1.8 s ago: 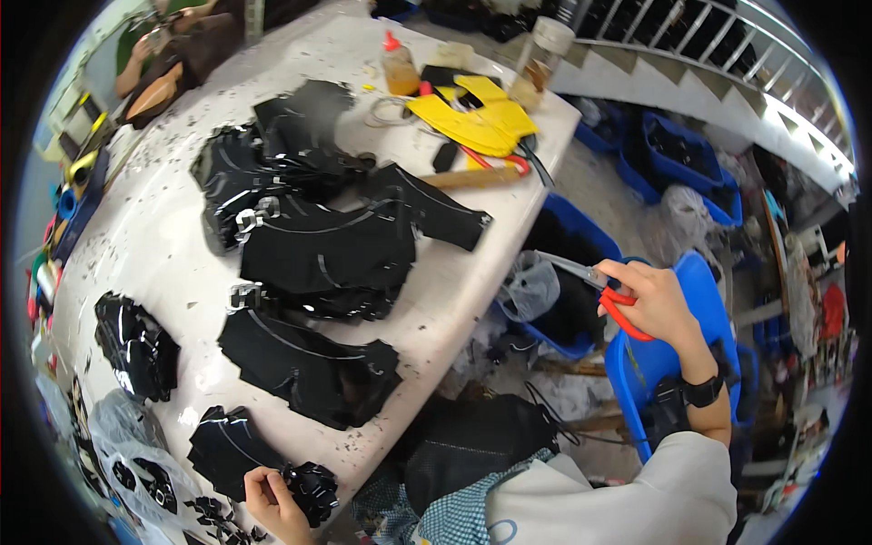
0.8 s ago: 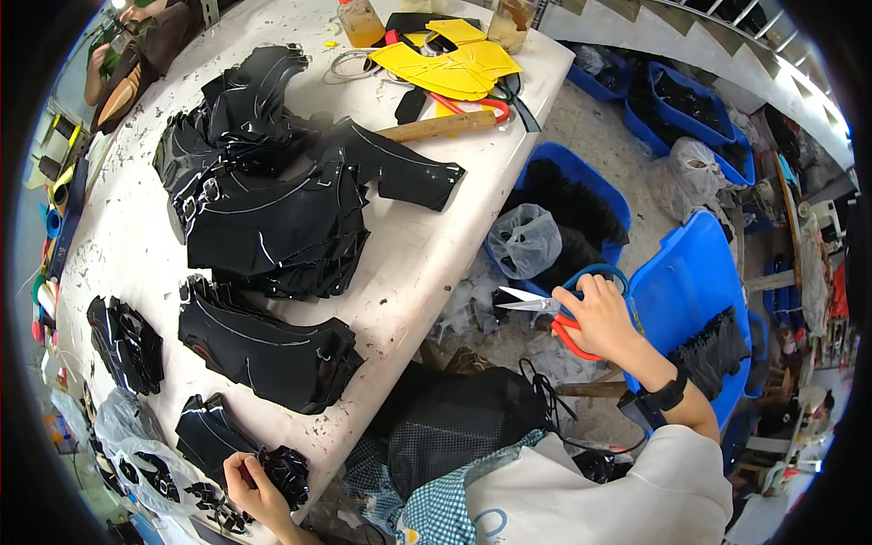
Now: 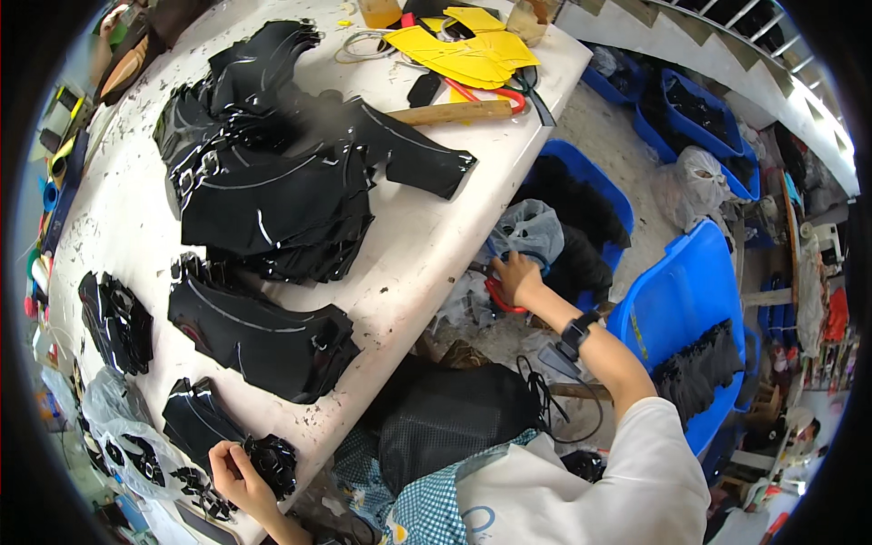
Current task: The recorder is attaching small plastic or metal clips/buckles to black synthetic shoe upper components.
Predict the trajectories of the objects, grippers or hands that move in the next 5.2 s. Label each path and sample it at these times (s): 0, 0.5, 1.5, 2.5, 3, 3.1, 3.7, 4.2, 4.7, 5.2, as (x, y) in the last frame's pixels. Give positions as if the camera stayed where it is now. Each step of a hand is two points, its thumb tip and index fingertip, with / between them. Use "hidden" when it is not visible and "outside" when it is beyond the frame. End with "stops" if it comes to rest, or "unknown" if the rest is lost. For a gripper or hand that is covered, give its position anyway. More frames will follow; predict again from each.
red and blue handled scissors: (500, 278) (514, 224) (595, 304) (399, 49) (402, 60) stops
black shoe upper with buckle: hidden hidden (504, 294) (504, 294) (504, 294) (504, 294) (504, 294) (490, 304) (476, 314) (461, 324)
right hand: (498, 283)/(497, 266) (500, 231)/(496, 221) (626, 331)/(567, 310) (491, 108)/(498, 92) (518, 279)/(519, 284) (518, 287)/(520, 293) (498, 324)/(500, 323) (485, 321)/(488, 320) (482, 322)/(483, 319) (460, 339)/(462, 336)

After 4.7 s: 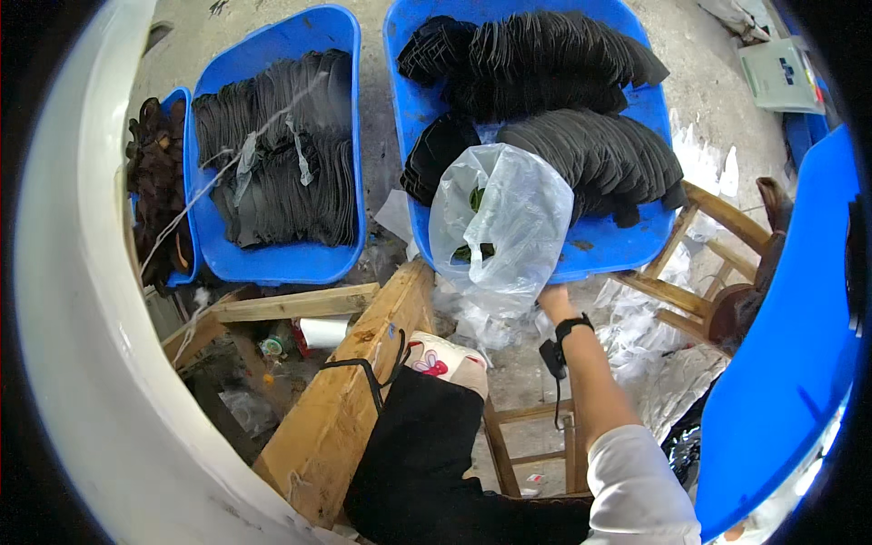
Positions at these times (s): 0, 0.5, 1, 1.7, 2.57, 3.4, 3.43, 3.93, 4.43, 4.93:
black shoe upper with buckle: (514, 354) (506, 372) (504, 412) outside outside stops
right hand: (533, 295)/(532, 284) (518, 371)/(519, 358) (519, 386)/(525, 370) outside outside outside outside outside outside outside

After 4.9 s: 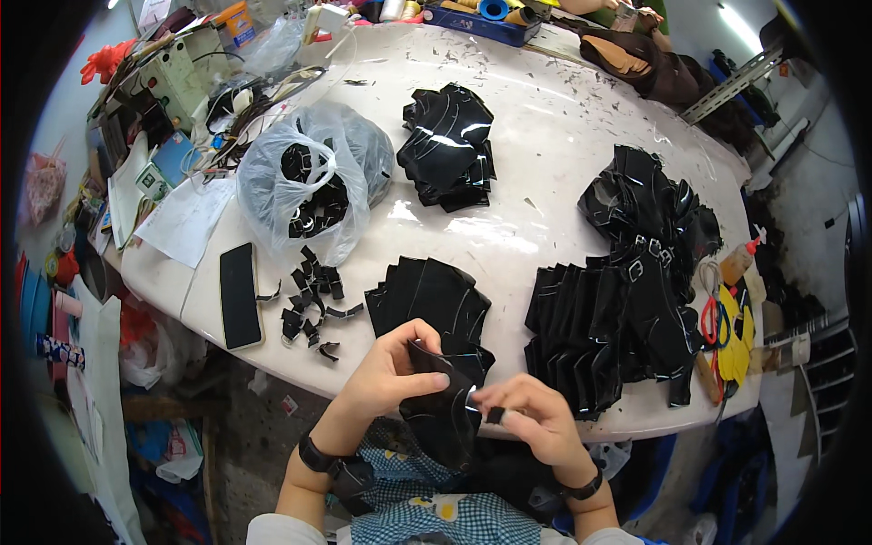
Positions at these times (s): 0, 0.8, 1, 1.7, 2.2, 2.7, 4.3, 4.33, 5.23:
glossy black shoe upper: (444, 402) (431, 446) (431, 447) (430, 450) (428, 456) (460, 442) (481, 446) (482, 445) (661, 316)
small metal buckle with black tab: (496, 416) (490, 409) (489, 400) (483, 401) (479, 407) (496, 418) (512, 428) (514, 428) (646, 266)
glossy black shoe upper: (439, 311) (439, 311) (439, 311) (439, 311) (439, 311) (439, 311) (439, 311) (439, 311) (468, 390)
left hand: (448, 382)/(436, 350) (457, 408)/(455, 382) (458, 408)/(457, 383) (461, 415)/(459, 383) (463, 419)/(454, 395) (484, 446)/(484, 431) (478, 440)/(486, 420) (478, 440)/(486, 420) (440, 416)/(442, 407)
right hand: (499, 416)/(496, 414) (489, 415)/(495, 411) (483, 405)/(489, 403) (480, 409)/(489, 401) (475, 414)/(479, 396) (489, 419)/(498, 402) (515, 424)/(520, 415) (516, 424)/(521, 414) (626, 356)/(655, 322)

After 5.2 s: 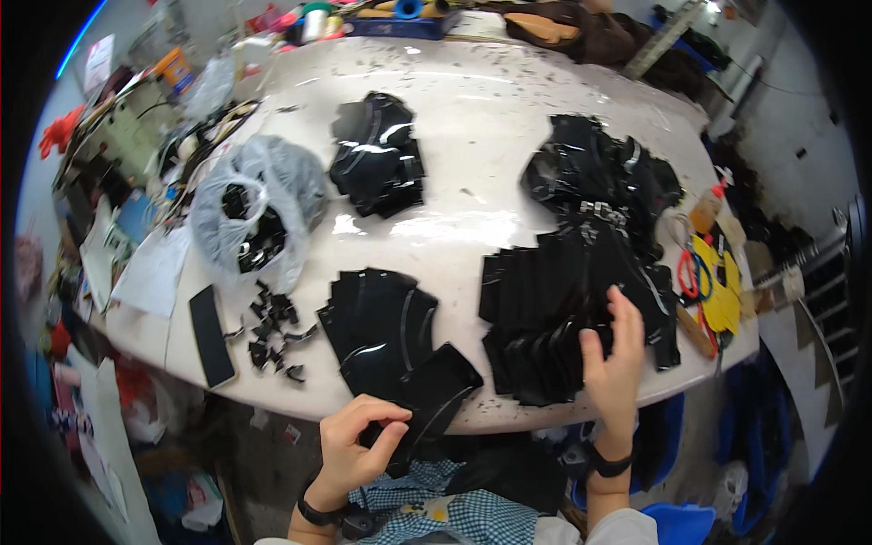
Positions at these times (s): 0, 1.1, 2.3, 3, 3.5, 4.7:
small metal buckle with black tab: (591, 234) (592, 209) stops
glossy black shoe upper: (429, 392) (445, 382) (445, 382) (443, 393) stops
small metal buckle with black tab: hidden (422, 432) (514, 431) hidden hidden (547, 452)
left hand: (402, 422)/(401, 413) (408, 430)/(410, 416) (466, 412)/(457, 370) (461, 383)/(449, 338) (460, 382)/(449, 341) (445, 373)/(434, 354)
right hand: (590, 331)/(615, 291) (446, 454)/(428, 426) (508, 435)/(519, 432) (498, 500)/(505, 493) (449, 495)/(459, 486) (550, 452)/(550, 451)

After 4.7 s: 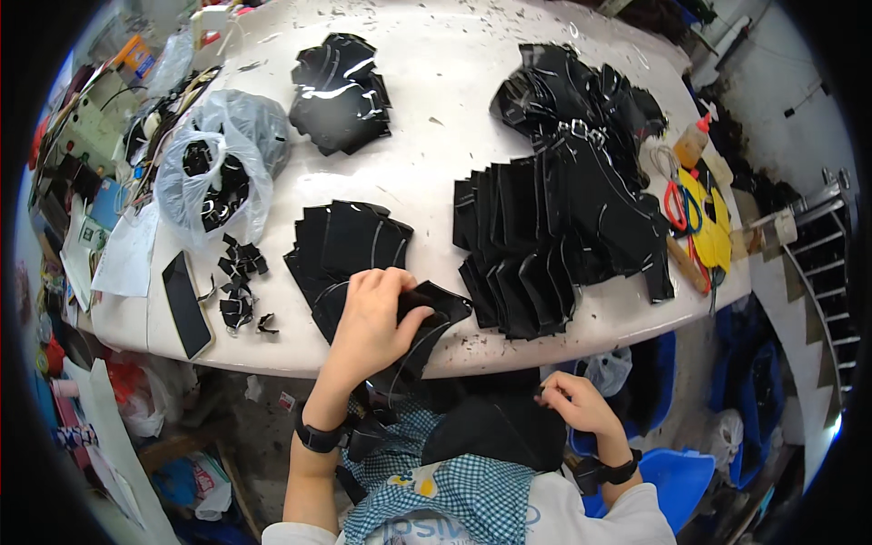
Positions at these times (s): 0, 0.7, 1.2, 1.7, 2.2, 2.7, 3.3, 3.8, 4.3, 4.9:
glossy black shoe upper: (420, 334) (397, 335) (397, 340) (401, 338) (417, 335) (434, 364) (446, 389) (443, 390) (445, 396) (441, 439)
small metal buckle with black tab: (541, 394) (519, 404) (537, 406) (555, 408) (529, 392) (481, 363) (477, 366) (480, 374) (500, 377) (498, 393)
left hand: (422, 309)/(409, 288) (409, 310)/(396, 285) (406, 314)/(391, 288) (410, 312)/(399, 288) (417, 311)/(400, 293) (427, 353)/(418, 328) (451, 385)/(454, 353) (457, 390)/(450, 367) (463, 380)/(462, 361) (477, 396)/(484, 385)
right hand: (543, 394)/(544, 393) (523, 404)/(524, 405) (528, 390)/(524, 393) (557, 411)/(555, 420) (557, 391)/(553, 393) (488, 357)/(494, 349) (476, 374)/(487, 369) (471, 390)/(487, 375) (489, 379)/(498, 364) (493, 400)/(503, 372)

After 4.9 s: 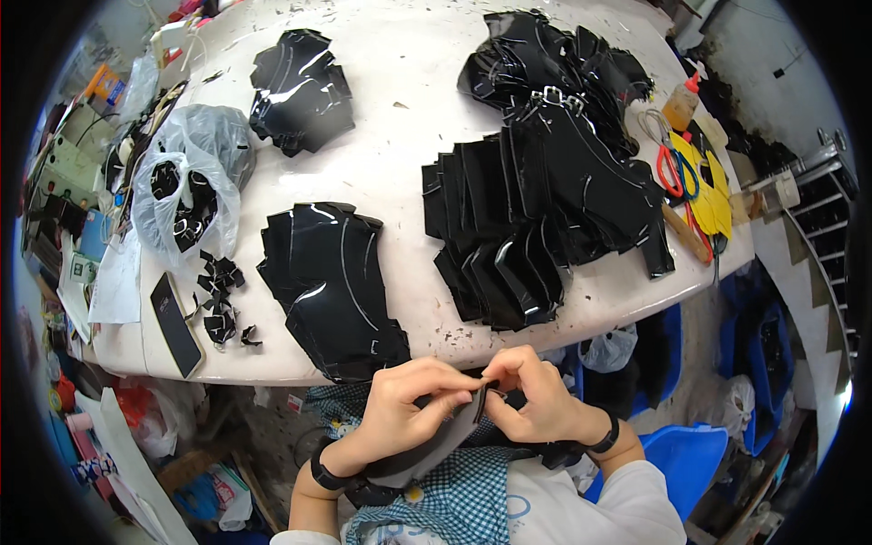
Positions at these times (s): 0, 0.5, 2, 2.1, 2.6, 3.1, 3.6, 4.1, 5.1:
glossy black shoe upper: (433, 439) (434, 445) (456, 409) (458, 409) (471, 408) (585, 214) (593, 182) stops
small metal buckle with black tab: (486, 388) (479, 389) (486, 388) (488, 388) (497, 387) (612, 140) (554, 109) (554, 109) hidden
left hand: (463, 394)/(469, 382) (459, 390)/(458, 381) (458, 402)/(466, 371) (459, 404)/(467, 373) (470, 409)/(475, 385) (435, 403)/(444, 362) (457, 454)/(473, 427) (456, 464)/(486, 453) (445, 424)/(471, 413)
right hand: (480, 397)/(488, 367) (473, 402)/(477, 378) (487, 391)/(499, 378) (491, 387)/(499, 377) (502, 380)/(499, 376) (634, 256)/(636, 221) (565, 400)/(570, 390) (533, 474)/(535, 455) (538, 465)/(543, 461)

